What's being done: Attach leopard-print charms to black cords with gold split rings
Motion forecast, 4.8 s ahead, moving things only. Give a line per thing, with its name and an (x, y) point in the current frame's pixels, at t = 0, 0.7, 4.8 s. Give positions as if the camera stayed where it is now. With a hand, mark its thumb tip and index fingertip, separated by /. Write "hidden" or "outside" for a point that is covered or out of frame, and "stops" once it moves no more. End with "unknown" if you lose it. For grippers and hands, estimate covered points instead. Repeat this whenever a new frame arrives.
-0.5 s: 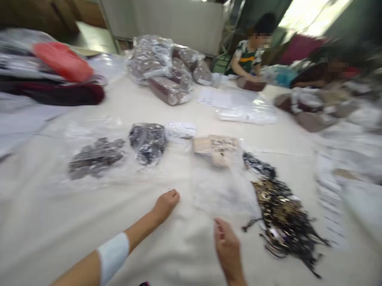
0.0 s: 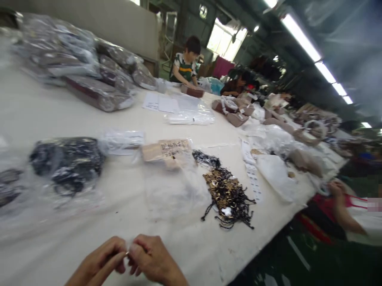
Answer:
gold split ring: (128, 253) (122, 267) hidden
left hand: (129, 254)/(127, 269) (117, 275)/(119, 271) outside
right hand: (132, 248)/(133, 258) (126, 259)/(130, 285) unknown

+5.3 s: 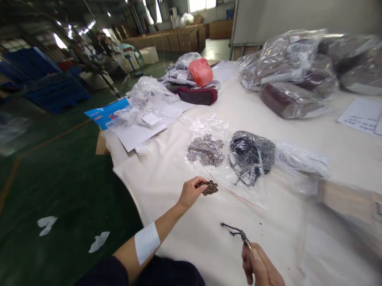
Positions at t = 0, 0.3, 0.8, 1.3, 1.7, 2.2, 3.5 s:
gold split ring: hidden hidden (284, 275) outside outside outside hidden
black braided cord: hidden hidden (274, 257) (266, 274) (262, 276) (264, 278) hidden
leopard-print flower charm: (205, 186) (194, 171) (261, 274) outside outside outside hidden
leopard-print flower charm: (211, 188) (203, 176) (206, 181) stops
left hand: (207, 185)/(207, 183) (200, 174)/(201, 169) (266, 284)/(263, 251) (259, 285)/(250, 270) outside outside (258, 285)/(261, 274)

